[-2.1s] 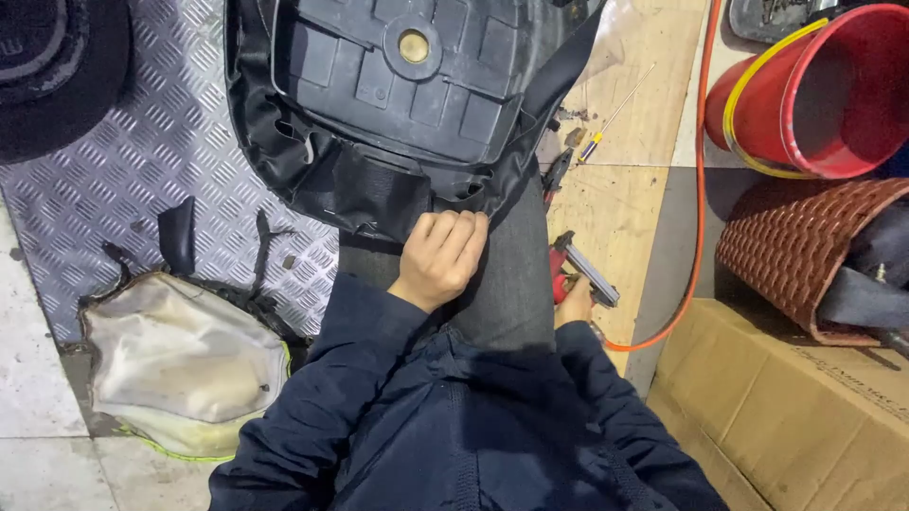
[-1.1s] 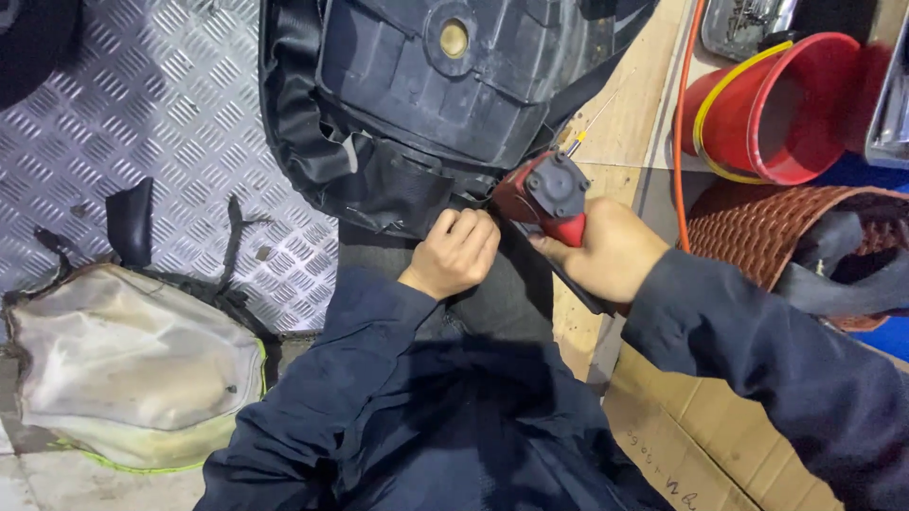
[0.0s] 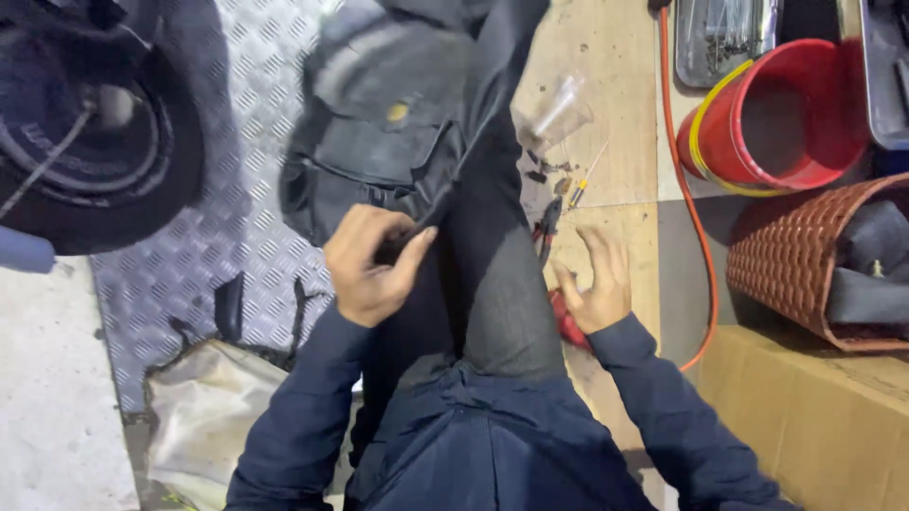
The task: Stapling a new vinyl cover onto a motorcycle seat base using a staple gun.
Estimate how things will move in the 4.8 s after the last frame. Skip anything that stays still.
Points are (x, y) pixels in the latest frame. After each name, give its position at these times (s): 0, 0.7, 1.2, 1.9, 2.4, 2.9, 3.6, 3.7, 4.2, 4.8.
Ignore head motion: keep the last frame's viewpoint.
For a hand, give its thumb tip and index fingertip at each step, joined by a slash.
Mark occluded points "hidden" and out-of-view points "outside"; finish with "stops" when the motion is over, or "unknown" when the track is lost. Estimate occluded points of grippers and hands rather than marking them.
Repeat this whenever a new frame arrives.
motorcycle seat with black vinyl cover: (405, 111) (406, 137) (396, 126) (422, 135) (434, 136) (439, 140) (447, 147) (443, 146) (455, 149) (451, 148)
left hand: (433, 226)/(415, 229) (383, 232)/(370, 209) (374, 230)/(371, 222) (405, 252)/(407, 245) (412, 252)/(404, 234) (408, 242)/(414, 237) (418, 239)/(409, 246) (419, 240)/(411, 243) (416, 263)/(428, 260) (428, 255)/(434, 251)
right hand: (555, 260)/(578, 226) (406, 228)/(394, 201) (403, 225)/(395, 216) (419, 252)/(414, 250) (436, 242)/(429, 231) (426, 251)/(420, 232) (426, 246)/(441, 250) (424, 240)/(439, 250) (424, 238)/(438, 248) (509, 278)/(521, 273)

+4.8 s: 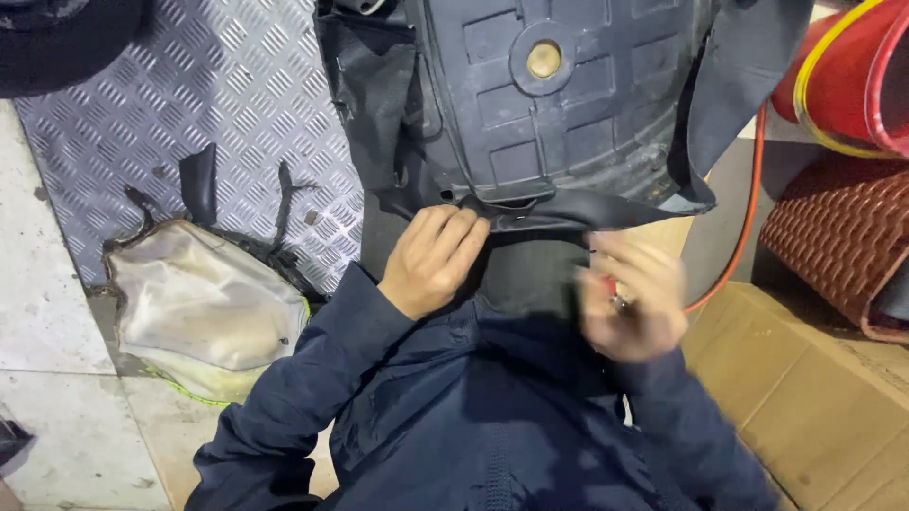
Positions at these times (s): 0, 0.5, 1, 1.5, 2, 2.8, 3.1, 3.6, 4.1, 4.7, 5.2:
motorcycle seat with black vinyl cover: (543, 82) (505, 72) (498, 72) (494, 73) (485, 78) (524, 42) (542, 28) (542, 55) (517, 34) stops
red pneumatic staple gun: (608, 287) (592, 249) (628, 272) (570, 262) (535, 237) (607, 223) (616, 230) (655, 268) stops
left hand: (490, 228)/(494, 219) (493, 217)/(501, 201) (486, 225)/(497, 200) (479, 228)/(496, 201) (484, 229)/(490, 225) (487, 219)/(484, 214) (450, 194)/(452, 188) (515, 231)/(515, 239) (509, 223)/(482, 206) (498, 195)/(468, 202) (506, 161)/(481, 178)
right hand: (582, 264)/(597, 259) (584, 268)/(592, 246) (600, 312)/(618, 299) (546, 305)/(562, 292) (512, 273)/(530, 278) (597, 253)/(623, 225) (590, 254)/(626, 223) (544, 229)/(523, 221) (533, 210)/(513, 173) (529, 206)/(531, 195) (518, 242)/(533, 189)

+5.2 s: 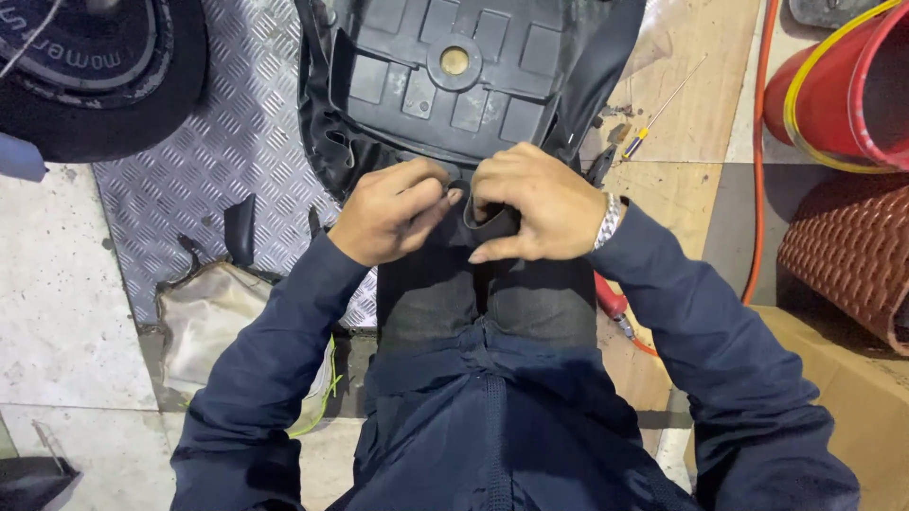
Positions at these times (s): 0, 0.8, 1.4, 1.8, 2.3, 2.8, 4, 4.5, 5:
motorcycle seat with black vinyl cover: (457, 85) (459, 81) (461, 85) (461, 82) (463, 79) (455, 301) (467, 448) (444, 410) (432, 383)
left hand: (453, 193)/(434, 207) (447, 232)/(462, 219) (453, 234)/(442, 237) (468, 208)/(457, 207) (467, 189)/(462, 179) (382, 212)/(395, 180) (448, 469)/(402, 438) (442, 416)/(388, 441) (496, 411)/(432, 411)
right hand: (471, 265)/(485, 218) (477, 250)/(470, 224) (474, 219)/(474, 203) (466, 214)/(463, 188) (511, 234)/(508, 177) (552, 374)/(514, 166) (571, 398)/(611, 342) (544, 343)/(581, 359) (508, 422)/(553, 372)

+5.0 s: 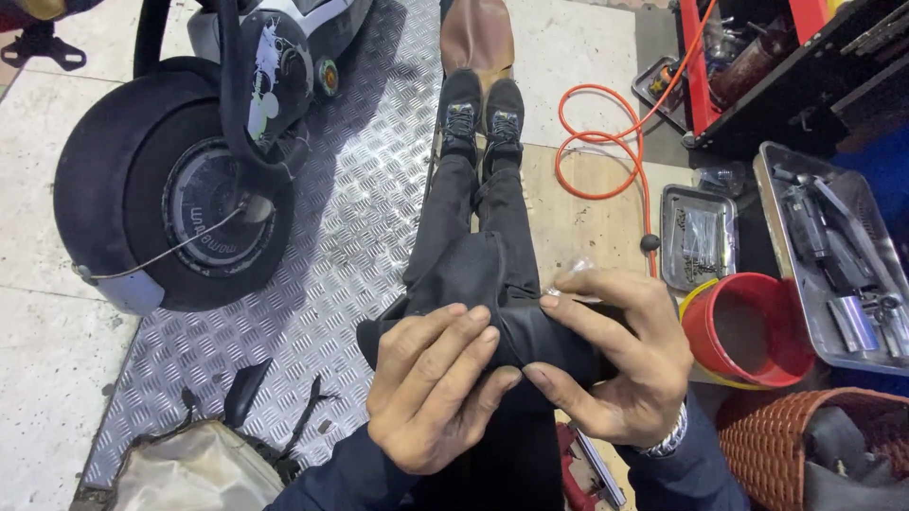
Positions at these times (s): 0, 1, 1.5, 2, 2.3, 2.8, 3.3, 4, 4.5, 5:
motorcycle seat with black vinyl cover: (490, 334) (510, 357) (509, 362) (499, 373) (498, 363) (497, 372) (502, 359) (498, 382) (489, 367) (474, 375)
left hand: (518, 363)/(495, 335) (519, 341)/(502, 314) (509, 369)/(507, 325) (457, 371)/(457, 358) (444, 359)/(448, 361) (460, 350)/(472, 324) (466, 336)/(481, 317) (510, 376)/(501, 349) (487, 323)/(490, 277) (490, 357)/(476, 333)
right hand: (524, 369)/(546, 305) (538, 343)/(547, 308) (530, 362)/(527, 321) (516, 384)/(513, 348) (519, 388)/(525, 319) (536, 373)/(548, 334) (530, 367)/(537, 319) (536, 378)/(543, 352) (542, 352)/(540, 349) (543, 345)/(542, 345)

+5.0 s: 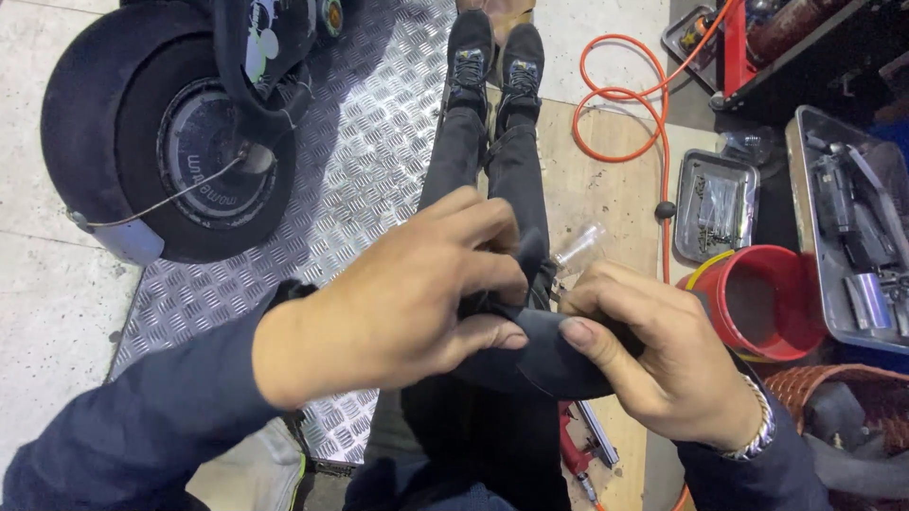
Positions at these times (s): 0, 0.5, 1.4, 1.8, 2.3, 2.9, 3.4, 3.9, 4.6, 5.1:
motorcycle seat with black vinyl cover: (497, 355) (513, 334) (518, 304) (532, 284) (546, 290) (541, 296) (561, 282) (496, 220) (451, 267) (441, 274)
red pneumatic staple gun: (582, 440) (582, 440) (582, 440) (582, 440) (582, 440) (582, 440) (582, 440) (582, 440) (559, 437) (579, 425)
left hand: (516, 338)/(504, 311) (510, 308)/(518, 285) (567, 354)/(567, 270) (572, 296)/(571, 258) (614, 235)/(573, 252) (572, 292)/(598, 228) (598, 286)/(618, 235) (530, 303)/(534, 289) (486, 354)/(493, 356) (484, 365)/(486, 366)
right hand: (570, 328)/(569, 329) (582, 348)/(588, 336) (583, 321)/(584, 312) (596, 293)/(596, 260) (575, 292)/(601, 244) (590, 275)/(607, 242) (598, 270)/(600, 255) (535, 311)/(534, 292) (534, 471)/(557, 452) (563, 437)/(589, 457)

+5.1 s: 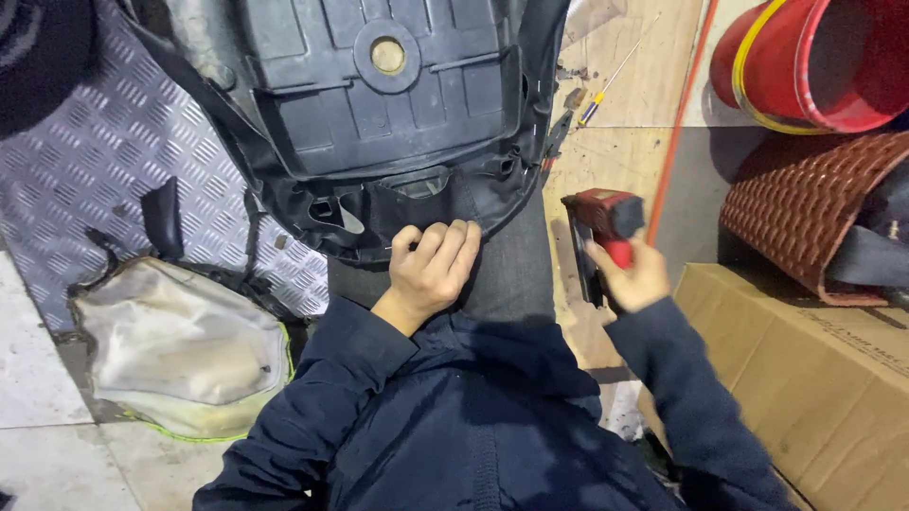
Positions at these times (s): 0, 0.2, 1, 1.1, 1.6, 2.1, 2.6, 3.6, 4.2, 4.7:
motorcycle seat with black vinyl cover: (376, 97) (379, 102) (391, 104) (394, 104) (390, 107) (395, 99) (397, 93) (427, 77) (454, 96) (439, 92)
red pneumatic staple gun: (602, 234) (612, 253) (541, 224) (542, 223) (609, 257) (535, 225) (622, 222) (657, 283) stops
left hand: (468, 234)/(474, 225) (472, 230)/(476, 227) (467, 225)/(473, 232) (469, 224)/(475, 230) (470, 237)/(477, 234) (469, 227)/(475, 233) (489, 243)/(494, 238) (324, 279)/(332, 250) (490, 265)/(473, 253) (475, 229)/(454, 231)
right hand: (582, 249)/(611, 264) (579, 291)/(596, 248) (507, 268)/(547, 278) (508, 262)/(540, 261) (558, 293)/(591, 280) (513, 260)/(547, 260) (613, 253)/(641, 221) (560, 101)/(570, 95) (511, 271)/(511, 235) (488, 220)/(510, 228)

